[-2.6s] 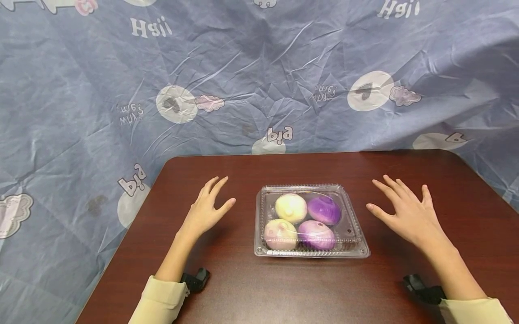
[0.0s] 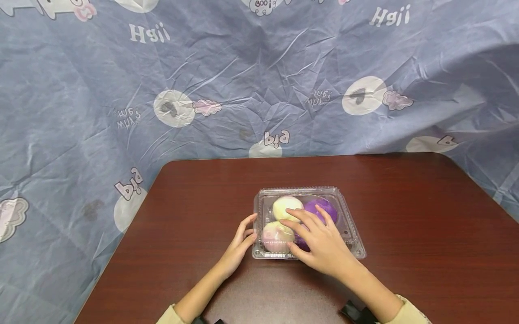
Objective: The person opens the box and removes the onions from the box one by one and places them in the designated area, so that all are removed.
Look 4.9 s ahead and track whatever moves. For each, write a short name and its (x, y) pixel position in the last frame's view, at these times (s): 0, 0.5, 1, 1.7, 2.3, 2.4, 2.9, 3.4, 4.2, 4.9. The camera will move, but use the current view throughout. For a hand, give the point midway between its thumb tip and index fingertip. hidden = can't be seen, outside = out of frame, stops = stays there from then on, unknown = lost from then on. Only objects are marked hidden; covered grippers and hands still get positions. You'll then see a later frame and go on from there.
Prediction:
left hand: (263, 225) (266, 231) (269, 239) stops
right hand: (289, 233) (278, 238) (278, 245) (280, 246) (277, 243) (276, 242) (274, 247) (274, 247) (271, 246) (270, 244)

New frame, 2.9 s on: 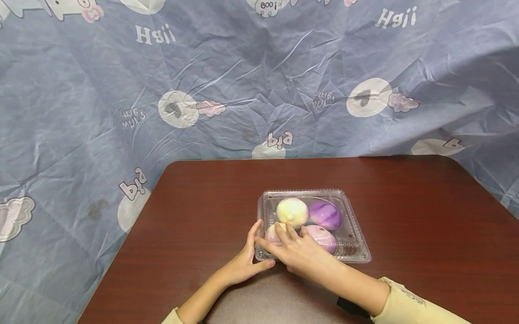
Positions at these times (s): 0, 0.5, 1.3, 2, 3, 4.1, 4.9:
right hand: (277, 249) (278, 249) (274, 248) (273, 246) (275, 242) (276, 214) (299, 185)

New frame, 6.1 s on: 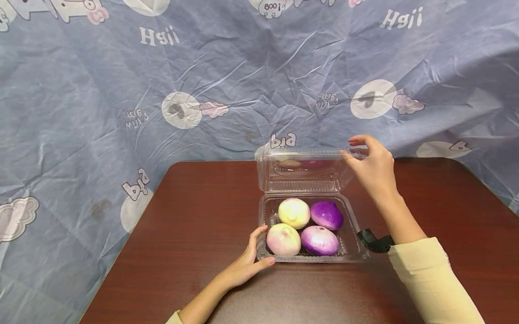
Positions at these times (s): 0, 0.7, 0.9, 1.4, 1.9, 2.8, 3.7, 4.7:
right hand: (352, 146) (354, 145) (352, 150) (348, 170) (344, 180) (343, 182) (355, 179) (331, 224)

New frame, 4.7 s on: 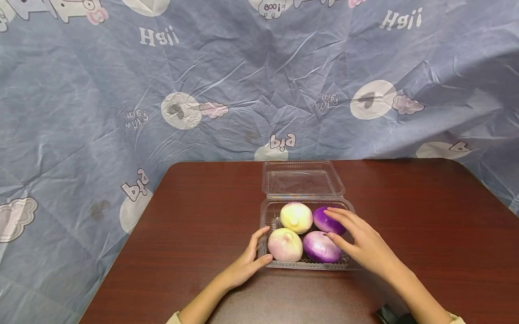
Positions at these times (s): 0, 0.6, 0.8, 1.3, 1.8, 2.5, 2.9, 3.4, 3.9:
purple and white onion: (322, 248) (322, 248) (323, 247) (322, 246) (323, 246) (326, 248) (327, 247) (334, 242) (346, 231)
right hand: (332, 224) (322, 242) (321, 244) (319, 244) (321, 244) (323, 244) (325, 242) (332, 240) (344, 229)

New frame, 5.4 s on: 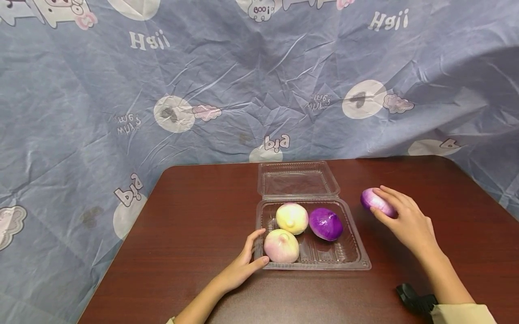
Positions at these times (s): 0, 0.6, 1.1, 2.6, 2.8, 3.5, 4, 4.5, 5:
right hand: (379, 199) (384, 204) (389, 202) (377, 196) (365, 199) (337, 214) (331, 219) (327, 224) (325, 229)

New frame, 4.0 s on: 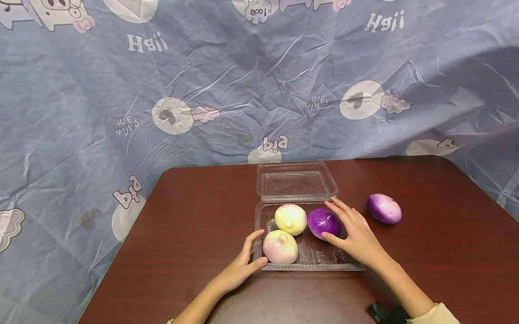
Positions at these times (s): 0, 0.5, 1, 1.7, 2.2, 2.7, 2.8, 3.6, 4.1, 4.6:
dark purple onion: (324, 225) (324, 225) (324, 226) (326, 232) (328, 232) (336, 224) (340, 221) (379, 198) (405, 190) (415, 199)
right hand: (329, 219) (325, 224) (323, 229) (323, 232) (327, 231) (337, 223) (341, 220) (379, 197) (410, 187) (419, 194)

